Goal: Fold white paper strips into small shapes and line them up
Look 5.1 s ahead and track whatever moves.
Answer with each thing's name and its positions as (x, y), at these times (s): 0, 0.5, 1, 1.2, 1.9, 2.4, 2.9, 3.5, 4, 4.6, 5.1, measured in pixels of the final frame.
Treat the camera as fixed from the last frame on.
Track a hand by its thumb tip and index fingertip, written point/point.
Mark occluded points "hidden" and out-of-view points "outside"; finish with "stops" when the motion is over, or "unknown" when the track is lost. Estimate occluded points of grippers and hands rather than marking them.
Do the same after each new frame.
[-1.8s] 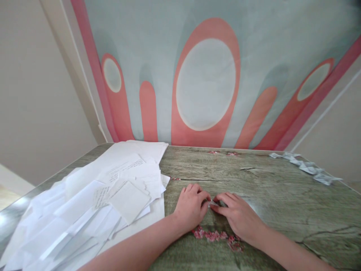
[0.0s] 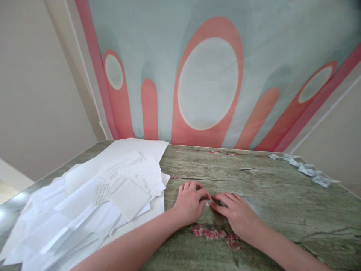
small folded white paper: (209, 202) (208, 202) (210, 199) (211, 202) (211, 201) (211, 201) (213, 203) (215, 203) (216, 202) (217, 206) (216, 201)
left hand: (206, 202)/(209, 199) (203, 200)/(209, 198) (211, 215)/(211, 204) (213, 217)/(210, 203) (209, 206)/(208, 206) (211, 207)/(213, 202) (211, 205)/(214, 207) (212, 203)/(212, 208) (212, 196)/(213, 210) (218, 210)/(219, 209) (215, 206)/(218, 199)
right hand: (225, 210)/(210, 206) (225, 211)/(209, 205) (224, 213)/(209, 205) (224, 208)/(212, 206) (220, 205)/(214, 205) (220, 204)/(215, 204) (221, 207)/(215, 204) (222, 203)/(221, 211) (223, 201)/(222, 206) (223, 205)/(216, 204) (219, 208)/(217, 207)

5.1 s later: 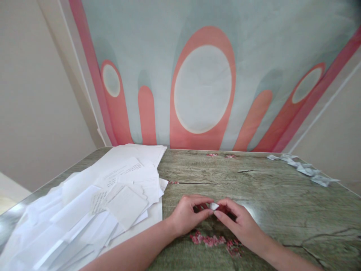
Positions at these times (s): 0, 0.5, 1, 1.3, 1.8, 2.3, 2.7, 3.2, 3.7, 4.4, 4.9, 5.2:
left hand: (213, 212)/(216, 204) (214, 215)/(220, 207) (211, 214)/(218, 205) (209, 213)/(217, 205) (209, 212)/(215, 210) (207, 219)/(211, 214) (208, 230)/(212, 215) (209, 235)/(213, 214) (206, 238)/(214, 223) (211, 215)/(208, 214) (209, 210)/(209, 211) (209, 208)/(208, 209)
right hand: (217, 214)/(215, 212) (217, 214)/(214, 212) (220, 213)/(213, 207) (221, 212)/(212, 208) (219, 213)/(212, 211) (219, 216)/(211, 214) (220, 220)/(212, 217) (221, 219)/(212, 215) (221, 222)/(211, 215) (217, 215)/(212, 216) (217, 214)/(212, 216) (216, 209)/(213, 214)

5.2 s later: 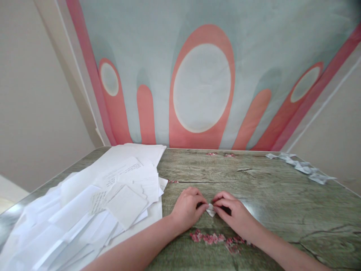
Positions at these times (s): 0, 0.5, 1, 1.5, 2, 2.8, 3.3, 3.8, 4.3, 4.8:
left hand: (208, 207)/(208, 208) (207, 207)/(207, 207) (206, 206)/(205, 205) (206, 207)/(205, 205) (207, 207)/(207, 208) (209, 223)/(208, 212) (204, 220)/(209, 206) (204, 222)/(207, 208) stops
right hand: (215, 207)/(213, 212) (216, 205)/(215, 207) (219, 213)/(209, 209) (223, 214)/(210, 209) (220, 214)/(208, 210) (220, 214)/(214, 214) (226, 218)/(210, 210) (224, 215)/(211, 209) (221, 217)/(210, 210) (224, 214)/(211, 209)

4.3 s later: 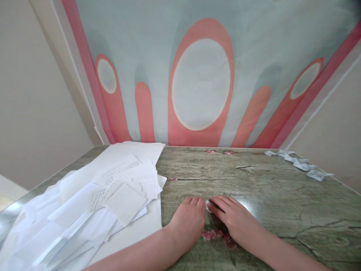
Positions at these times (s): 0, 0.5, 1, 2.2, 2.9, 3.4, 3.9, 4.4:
small folded white paper: (208, 205) (209, 206) (209, 205) (210, 212) (212, 211) (210, 204) (206, 193) (205, 196)
left hand: (202, 220)/(205, 206) (202, 220)/(206, 208) (207, 212)/(209, 208) (209, 221)/(215, 210) (210, 216)/(209, 200) (211, 220)/(209, 193) (199, 196)/(207, 196) (202, 199)/(202, 201)
right hand: (219, 214)/(208, 207) (222, 211)/(209, 206) (217, 206)/(211, 206) (214, 211)/(214, 209) (215, 209)/(213, 207) (214, 205)/(217, 209) (211, 197)/(209, 197) (211, 199)/(209, 202)

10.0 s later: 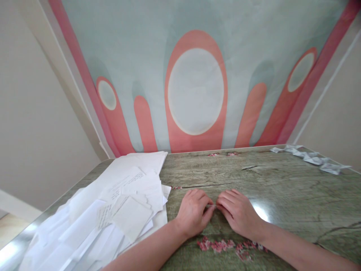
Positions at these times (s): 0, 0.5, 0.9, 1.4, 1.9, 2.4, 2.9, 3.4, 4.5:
small folded white paper: (214, 206) (214, 207) (214, 205) (214, 204) (215, 200) (214, 202) (213, 203) (214, 208) (213, 198)
left hand: (213, 208)/(213, 207) (212, 207)/(211, 210) (211, 201)/(211, 213) (212, 199)/(211, 212) (216, 209)/(216, 197) (215, 205)/(215, 205) (213, 203)/(211, 208) (215, 206)/(214, 211) (208, 197)/(209, 199)
right hand: (219, 204)/(219, 210) (217, 206)/(220, 212) (217, 204)/(222, 212) (219, 202)/(223, 210) (220, 199)/(226, 209) (218, 200)/(222, 210) (217, 204)/(219, 209) (217, 208)/(220, 215) (219, 200)/(220, 205)

